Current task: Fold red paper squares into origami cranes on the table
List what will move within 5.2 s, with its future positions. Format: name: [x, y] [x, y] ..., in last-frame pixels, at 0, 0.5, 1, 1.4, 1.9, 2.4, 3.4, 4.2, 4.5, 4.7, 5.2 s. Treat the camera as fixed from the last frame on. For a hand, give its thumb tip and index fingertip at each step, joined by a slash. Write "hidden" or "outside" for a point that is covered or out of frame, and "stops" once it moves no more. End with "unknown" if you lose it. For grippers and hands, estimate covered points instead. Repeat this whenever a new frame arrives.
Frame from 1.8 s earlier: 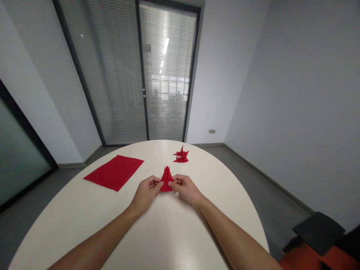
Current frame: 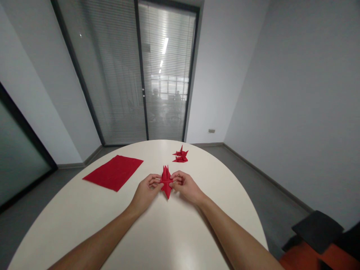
right hand: [169, 186]/[170, 179] [169, 184]/[167, 179] [169, 183]/[170, 181] [169, 181]/[169, 182] [170, 182]/[169, 184] [169, 183]/[169, 183] [177, 175]/[177, 174] [175, 177]/[174, 174] [175, 176]/[174, 177] [175, 177]/[175, 179] [174, 176]/[174, 176]

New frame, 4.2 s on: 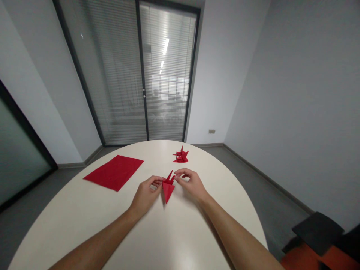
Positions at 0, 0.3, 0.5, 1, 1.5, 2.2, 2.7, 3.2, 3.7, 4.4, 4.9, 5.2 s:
red origami crane: [168, 189] [168, 188] [168, 188] [168, 190] [168, 190] [168, 191] [169, 191] [168, 187] [165, 182] [168, 185] [168, 182] [182, 166]
left hand: [164, 185]/[165, 181] [163, 184]/[164, 181] [164, 184]/[164, 181] [164, 185]/[164, 182] [164, 185]/[165, 182] [164, 186]/[164, 182] [165, 187]/[165, 182] [163, 184]/[162, 180] stops
right hand: [176, 177]/[174, 175] [175, 177]/[175, 178] [175, 177]/[175, 179] [175, 177]/[174, 176] [174, 179]/[172, 179] [174, 181]/[171, 181] [173, 179]/[173, 175] [174, 176]/[173, 176] [177, 175]/[174, 174] [171, 180]/[170, 183] [174, 182]/[176, 177] [187, 169]/[189, 168]

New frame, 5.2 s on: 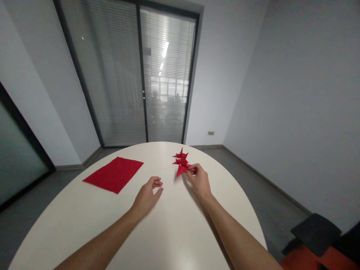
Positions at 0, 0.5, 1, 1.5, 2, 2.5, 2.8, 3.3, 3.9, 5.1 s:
red origami crane: [182, 168] [185, 164] [183, 160] [185, 163] stops
red paper square: [115, 175] [115, 175] [115, 175] [115, 175] [140, 183] [166, 202] [166, 200] [166, 201] [164, 197] [165, 197]
left hand: [162, 188]/[160, 181] [161, 190]/[161, 181] [162, 189]/[163, 179] [149, 180]/[148, 171] [163, 196]/[160, 190] [161, 193]/[167, 185] [159, 193]/[162, 183] [152, 187]/[152, 176] [158, 192]/[162, 182] [163, 196]/[165, 182]
right hand: [187, 171]/[189, 170] [190, 168]/[191, 167] [186, 164]/[189, 165] [187, 170]/[187, 170] [185, 175]/[186, 177] [173, 188]/[168, 184] [168, 187]/[165, 179] [164, 192]/[168, 178] [161, 195]/[163, 180] [175, 211]/[176, 179]

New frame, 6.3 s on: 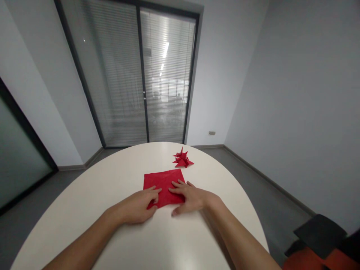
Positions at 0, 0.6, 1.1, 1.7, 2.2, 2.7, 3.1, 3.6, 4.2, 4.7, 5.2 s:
left hand: [157, 206]/[157, 210] [152, 206]/[154, 197] [154, 188]/[156, 191] [150, 181]/[144, 169] [165, 199]/[164, 185] [165, 199]/[166, 187] [156, 193]/[152, 181] [164, 200]/[167, 188] [162, 198]/[167, 189] [164, 200]/[167, 190] [163, 197]/[164, 188]
right hand: [173, 218]/[169, 189] [183, 190]/[187, 197] [181, 179]/[180, 186] [180, 179]/[181, 183] [181, 180]/[180, 174] [166, 192]/[166, 181] [169, 190]/[174, 177] [171, 192]/[174, 177] [175, 190]/[176, 178] [177, 189]/[177, 180] [178, 198]/[175, 184]

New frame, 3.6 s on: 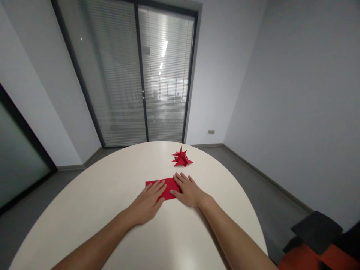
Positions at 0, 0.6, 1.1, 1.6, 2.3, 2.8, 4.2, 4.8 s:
red paper square: [166, 189] [167, 188] [166, 187] [164, 186] [163, 183] [163, 181] [165, 182] [164, 184]
left hand: [164, 199]/[167, 186] [161, 196]/[167, 187] [164, 198]/[166, 189] [162, 196]/[164, 187] [162, 193]/[163, 194] [158, 192]/[160, 193] [163, 194]/[164, 181] [158, 191]/[161, 181]
right hand: [171, 191]/[174, 176] [174, 189]/[176, 177] [176, 188]/[177, 179] [178, 197]/[174, 183] [177, 196]/[177, 195] [177, 192]/[175, 193] [172, 183]/[172, 169] [164, 197]/[164, 181]

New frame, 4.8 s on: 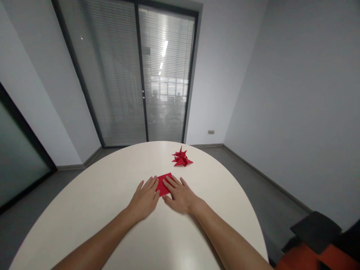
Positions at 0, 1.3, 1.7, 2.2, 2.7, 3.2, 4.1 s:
left hand: [158, 191]/[160, 181] [163, 194]/[164, 190] [165, 196]/[163, 188] [157, 188]/[159, 184] [155, 186]/[158, 180] [154, 187]/[159, 178] [156, 190]/[164, 185]
right hand: [163, 197]/[163, 181] [167, 197]/[164, 188] [169, 196]/[166, 190] [171, 189]/[173, 193] [173, 184]/[168, 180] [174, 186]/[167, 180] [162, 202]/[163, 180]

